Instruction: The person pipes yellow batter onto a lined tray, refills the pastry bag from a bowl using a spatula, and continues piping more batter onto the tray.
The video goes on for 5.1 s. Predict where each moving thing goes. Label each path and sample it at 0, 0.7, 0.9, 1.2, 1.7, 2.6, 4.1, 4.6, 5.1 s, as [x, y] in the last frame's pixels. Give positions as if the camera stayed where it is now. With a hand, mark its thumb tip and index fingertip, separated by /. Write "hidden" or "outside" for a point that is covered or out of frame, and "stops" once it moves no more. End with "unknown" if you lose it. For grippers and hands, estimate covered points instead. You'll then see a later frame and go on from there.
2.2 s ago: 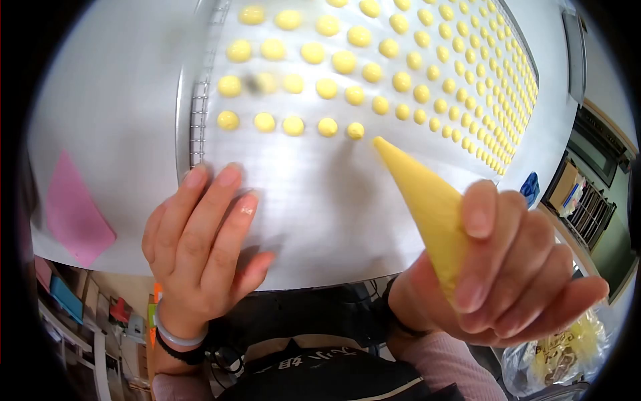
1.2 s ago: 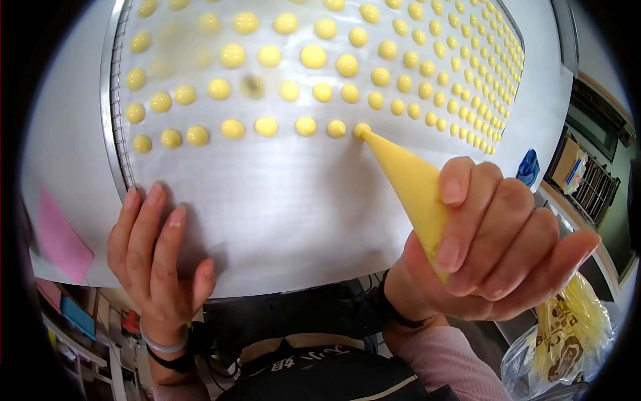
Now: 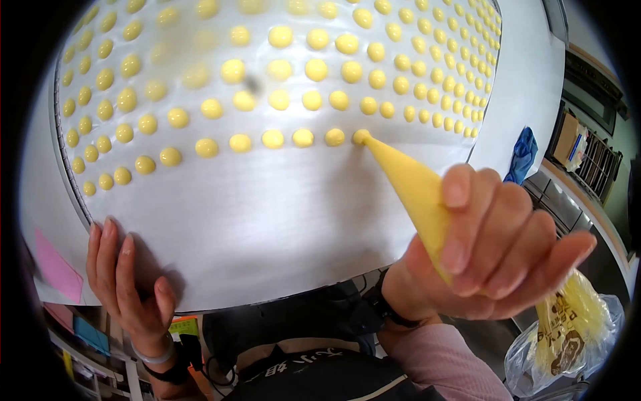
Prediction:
pastry bag of yellow batter: [426, 203] [457, 195] [468, 195] [484, 202] [487, 193] [507, 196] [90, 301] [124, 302] [138, 290]
left hand: [148, 268]/[124, 229] [149, 270]/[124, 231] [151, 268]/[127, 228] [149, 268]/[123, 227] [150, 270]/[122, 230] [148, 265]/[125, 226] [145, 294]/[128, 268] stops
right hand: [588, 232]/[497, 301] [577, 219]/[512, 267] [578, 221]/[520, 265] [580, 222]/[529, 266] [571, 207]/[526, 244] [571, 210]/[534, 238] unknown

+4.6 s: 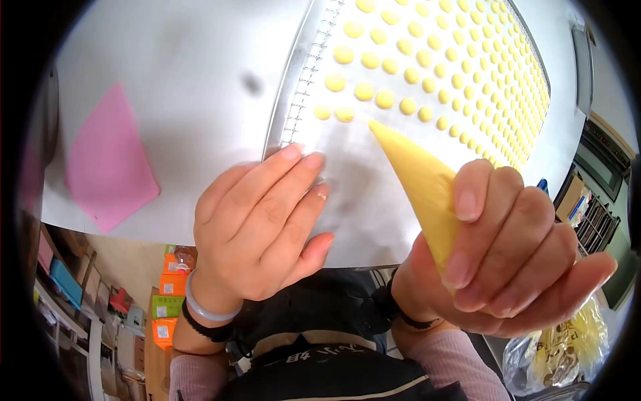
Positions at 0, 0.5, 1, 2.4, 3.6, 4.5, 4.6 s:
pastry bag of yellow batter: [432, 195] [446, 188] [460, 192] [497, 205] [513, 213] [519, 217] [519, 215]
left hand: [324, 224]/[313, 185] [323, 224]/[314, 186] [326, 222]/[320, 183] [318, 220]/[311, 179] [299, 218]/[300, 177] [313, 216]/[311, 176] [310, 215]/[308, 175]
right hand: [605, 242]/[504, 315] [587, 211]/[506, 280] [582, 214]/[514, 267] [572, 224]/[531, 251] [572, 228]/[537, 250] [567, 230]/[540, 247] [567, 228]/[540, 246]

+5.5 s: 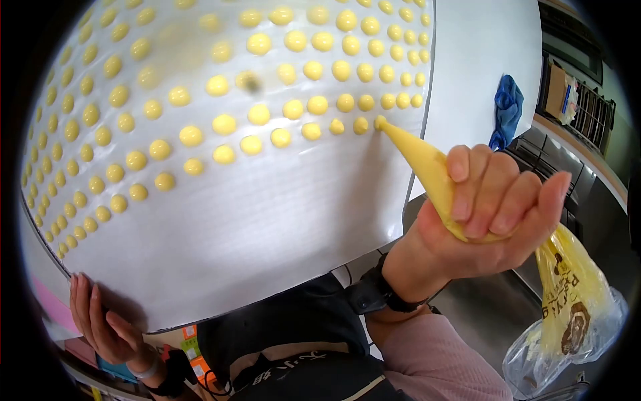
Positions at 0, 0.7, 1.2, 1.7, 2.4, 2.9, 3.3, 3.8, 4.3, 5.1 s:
pastry bag of yellow batter: [439, 181] [457, 173] [475, 172] outside [66, 330] [70, 331] [74, 328] [87, 317] [100, 327] [136, 323]
left hand: [100, 309]/[87, 280] [98, 308]/[86, 281] [99, 308]/[86, 280] [99, 308]/[86, 293] [108, 316]/[96, 304] stops
right hand: [564, 176]/[506, 234] [558, 165]/[513, 211] [573, 180]/[528, 209] unknown

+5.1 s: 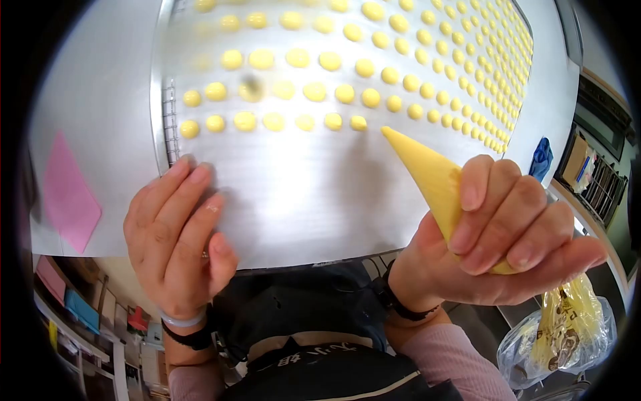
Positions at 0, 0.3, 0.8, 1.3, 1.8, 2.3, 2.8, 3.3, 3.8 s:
pastry bag of yellow batter: [443, 190] [455, 187] [473, 187] [467, 182] [478, 185] [492, 189] [502, 191] [509, 187] [516, 195]
left hand: [213, 223]/[214, 195] [207, 222]/[212, 192] [201, 224]/[208, 194] [201, 222]/[211, 189] [201, 222]/[213, 189] [203, 222]/[212, 188] [198, 221]/[205, 188] [202, 221]/[210, 186] [197, 219]/[199, 187]
right hand: [597, 250]/[516, 270] [590, 239]/[524, 253] [587, 236]/[526, 244] [574, 234]/[520, 237] [574, 223]/[528, 225] [576, 230]/[534, 232] [576, 225]/[538, 225] [575, 211]/[540, 214] [576, 219]/[545, 221]

